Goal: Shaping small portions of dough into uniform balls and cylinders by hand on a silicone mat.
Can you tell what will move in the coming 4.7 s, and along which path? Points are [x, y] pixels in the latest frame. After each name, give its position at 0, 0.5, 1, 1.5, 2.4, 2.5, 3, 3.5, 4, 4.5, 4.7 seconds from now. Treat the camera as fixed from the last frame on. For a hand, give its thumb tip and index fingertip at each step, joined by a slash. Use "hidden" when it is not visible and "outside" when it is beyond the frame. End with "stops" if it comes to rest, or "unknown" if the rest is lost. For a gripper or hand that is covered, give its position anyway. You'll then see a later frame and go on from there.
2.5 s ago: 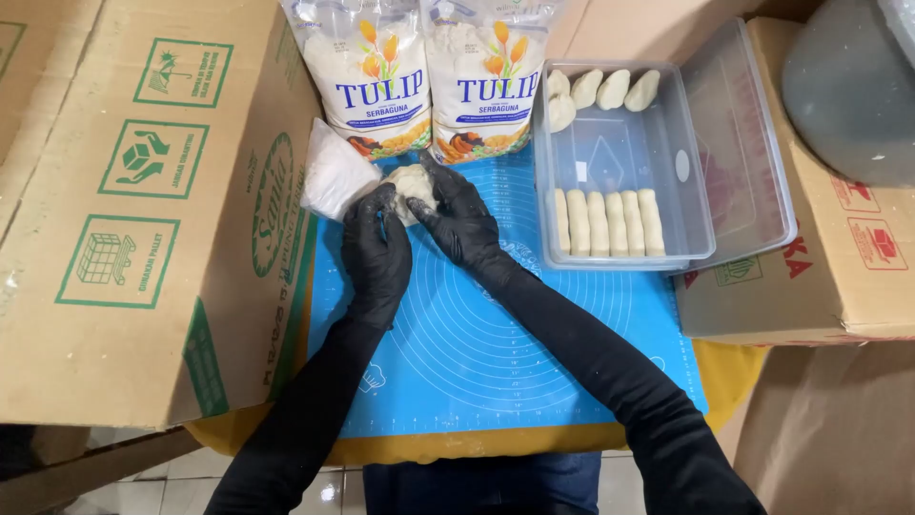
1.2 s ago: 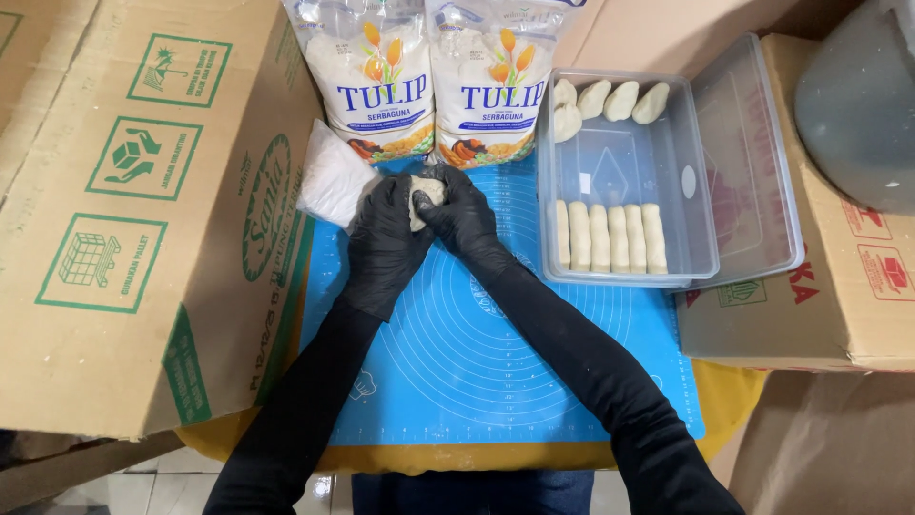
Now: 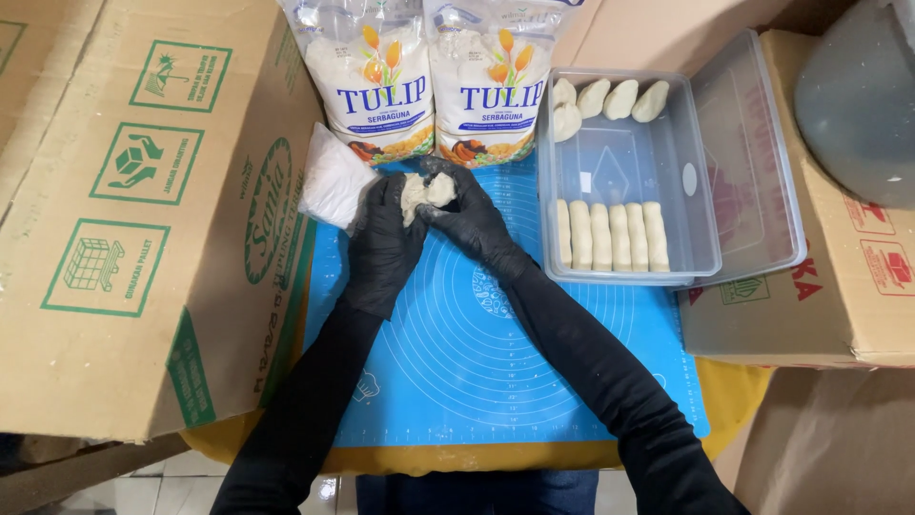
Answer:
small dough portion: [442, 189] [445, 193] [482, 177] [478, 172] [467, 186] [459, 190] [443, 205] [471, 182] [463, 193] [472, 190] [457, 196]
left hand: [424, 209]/[401, 174] [420, 216]/[404, 175] [424, 210]/[404, 174] [426, 210]/[406, 174] [426, 222]/[403, 176] [421, 218]/[403, 176] [418, 217]/[402, 172] [417, 215]/[404, 173] [423, 218]/[409, 171] [432, 231]/[419, 168] [422, 220]/[411, 170]
right hand: [414, 201]/[427, 159] [417, 214]/[439, 172] [467, 168]/[476, 158] [495, 158]/[484, 143] [441, 174]/[453, 169] [434, 181]/[445, 169] [429, 210]/[433, 187] [460, 175]/[471, 168] [447, 183]/[461, 180] [461, 170]/[473, 165] [443, 180]/[457, 169]

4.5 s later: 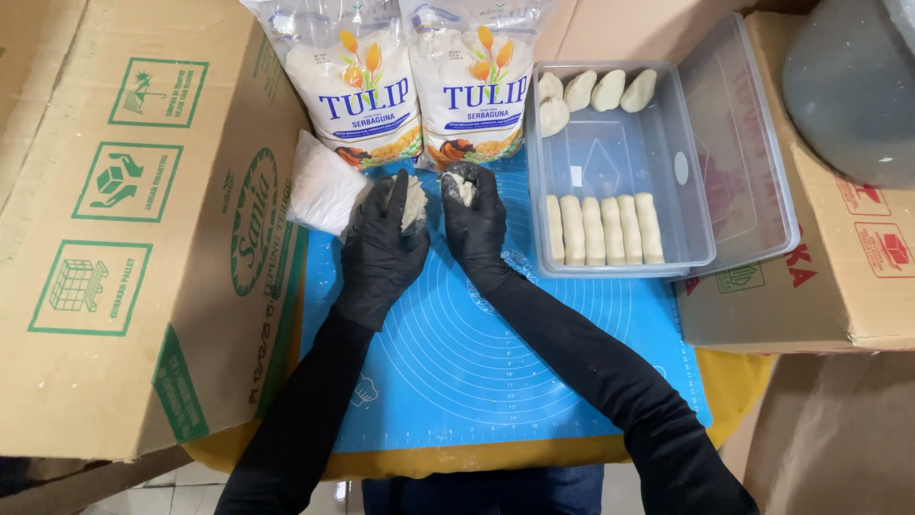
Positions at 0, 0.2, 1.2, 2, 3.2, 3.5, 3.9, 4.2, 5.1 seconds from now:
large lump of dough: [412, 202] [409, 201] [407, 201] [402, 205] [377, 205] stops
small dough portion: [460, 189] [445, 195] [442, 189] [468, 187] [473, 174] [499, 136] [556, 53] [484, 104] [435, 90]
left hand: [422, 232]/[405, 170] [411, 222]/[397, 172] [416, 214]/[404, 178] [389, 209]/[381, 176] [348, 65]/[356, 31] [416, 69]/[422, 40] [468, 98]/[460, 51] [466, 82]/[478, 41] [438, 80]/[438, 45]
right hand: [448, 169]/[460, 163] [430, 181]/[444, 169] [427, 179]/[437, 171] [487, 154]/[457, 157] [496, 146]/[465, 133] [580, 85]/[555, 163] [557, 54]/outside [462, 129]/[476, 44] [534, 71]/[502, 41]

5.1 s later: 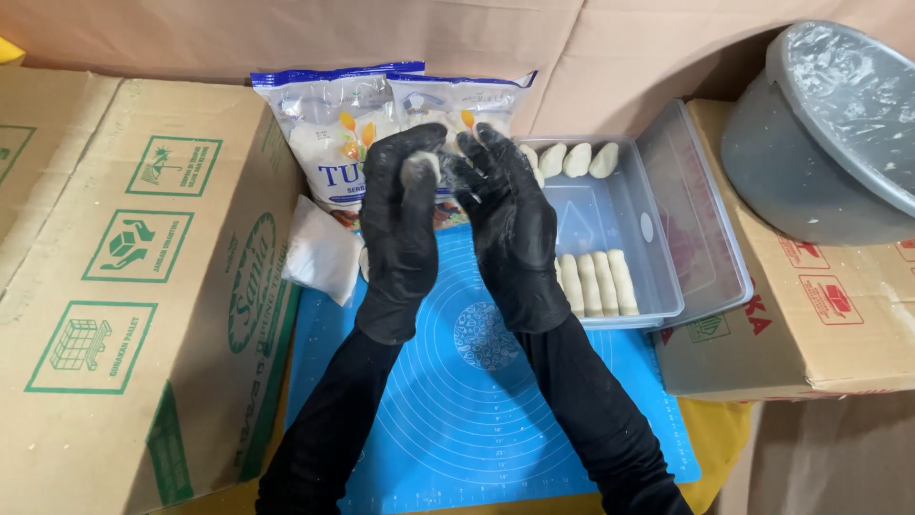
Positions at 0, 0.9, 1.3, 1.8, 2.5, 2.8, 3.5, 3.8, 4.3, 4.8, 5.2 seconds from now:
small dough portion: [426, 167] [545, 138] [503, 136] [485, 156] [517, 186] [581, 176] [450, 149] [394, 135] [394, 139] [394, 143] [388, 168]
left hand: [429, 159]/[428, 132] [468, 176]/[446, 123] [482, 171]/[455, 116] [478, 173]/[459, 130] [510, 192]/[494, 160] [468, 182]/[463, 140] [480, 173]/[433, 119] [418, 147]/[394, 115] [361, 150]/[391, 131] [382, 129]/[372, 99] [388, 154]/[375, 111]
right hand: [509, 150]/[482, 126] [612, 130]/[564, 119] [491, 137]/[524, 83] [491, 157]/[504, 129] [551, 134]/[515, 129] [622, 133]/[568, 182] [582, 133]/[480, 96] [604, 126]/[512, 91] [607, 126]/[549, 112] [604, 120]/[558, 109] [605, 120]/[562, 111]

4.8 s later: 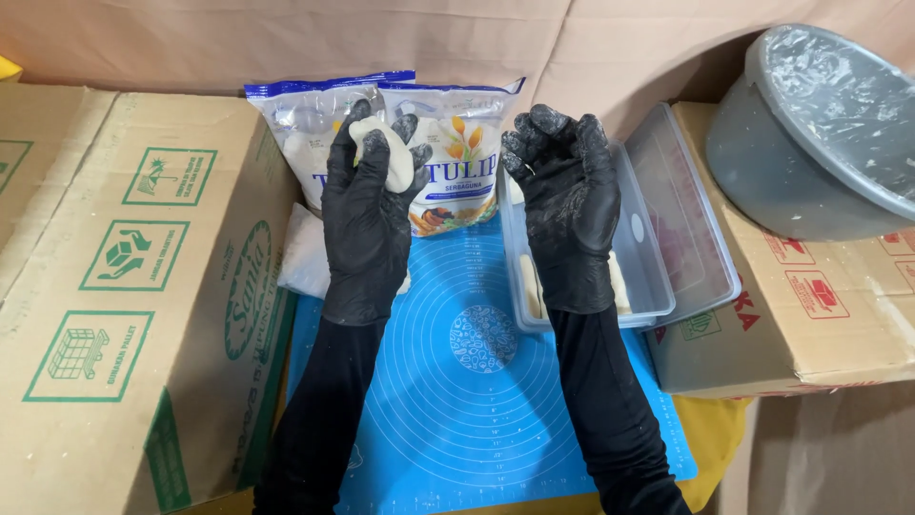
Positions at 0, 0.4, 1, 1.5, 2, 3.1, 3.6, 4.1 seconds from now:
small dough portion: [386, 152] [381, 176] [413, 168] [520, 196] [527, 143] [552, 154] [542, 173] [546, 168]
left hand: [374, 138]/[364, 109] [380, 162]/[367, 121] [399, 164]/[410, 141] [507, 219]/[492, 146] [381, 158]/[367, 125] [376, 157]/[375, 132] [408, 166]/[405, 141] [408, 167]/[405, 142]
right hand: [588, 126]/[544, 116] [590, 126]/[549, 118] [554, 130]/[509, 124] [518, 141]/[522, 161] [571, 117]/[532, 103] [576, 126]/[549, 124] [582, 120]/[559, 145] [565, 131]/[546, 128]

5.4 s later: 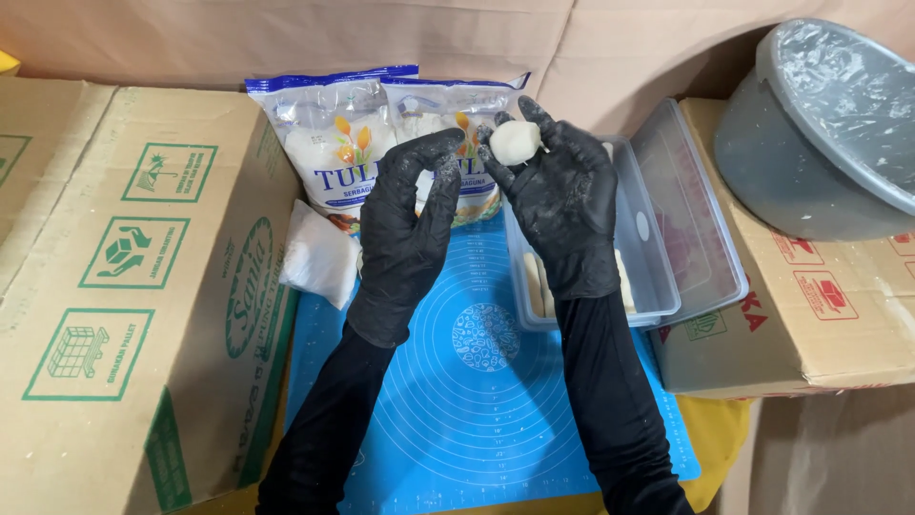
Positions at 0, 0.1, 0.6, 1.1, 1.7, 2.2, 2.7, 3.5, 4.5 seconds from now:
small dough portion: [515, 142] [515, 132] [493, 144] [470, 148] [470, 157] [465, 145] [484, 152] [474, 158] [475, 152]
left hand: [459, 169]/[448, 140] [445, 168]/[447, 133] [475, 176]/[465, 132] [463, 169]/[444, 128] [458, 191]/[444, 143] [460, 168]/[437, 127] [471, 187]/[442, 141] [471, 184]/[442, 141] [465, 182]/[438, 140]
right hand: [561, 128]/[533, 105] [536, 144]/[530, 97] [486, 144]/[500, 114] [463, 161]/[488, 117] [472, 173]/[485, 136] [463, 166]/[480, 127] [478, 143]/[512, 118] [478, 160]/[496, 137] [463, 162]/[477, 132]

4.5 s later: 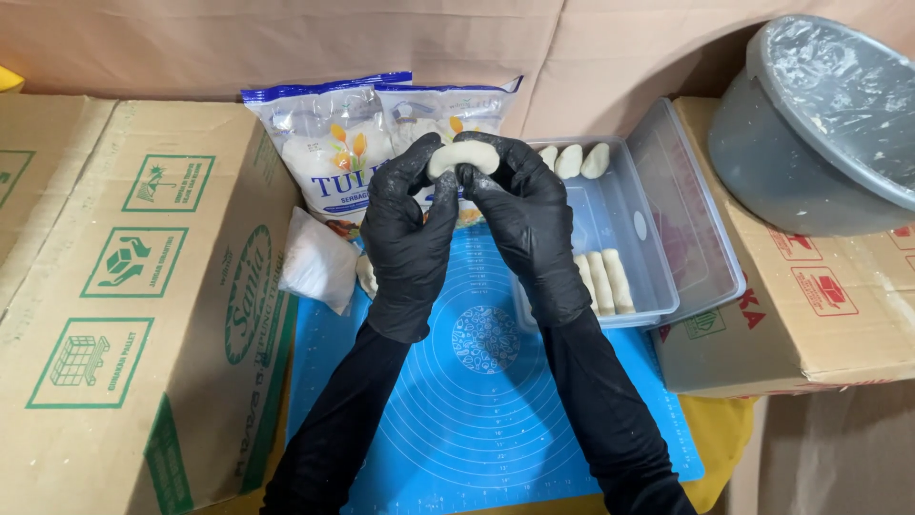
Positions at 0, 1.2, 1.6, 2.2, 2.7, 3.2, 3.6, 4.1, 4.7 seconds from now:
small dough portion: [463, 156] [446, 161] [449, 161] [467, 160] [455, 163] [448, 175] [443, 172] [442, 170] [434, 177]
left hand: [455, 186]/[427, 145] [449, 174]/[419, 142] [433, 173]/[424, 139] [442, 172]/[432, 138] [445, 180]/[424, 137] [455, 184]/[432, 152] [435, 177]/[414, 150] [442, 184]/[415, 143] [450, 178]/[418, 148]
right hand: [451, 166]/[464, 136] [457, 169]/[465, 161] [465, 166]/[481, 141] [471, 163]/[488, 143] [484, 173]/[479, 164] [457, 164]/[478, 133] [449, 172]/[472, 118] [446, 171]/[467, 139] [433, 174]/[461, 136]

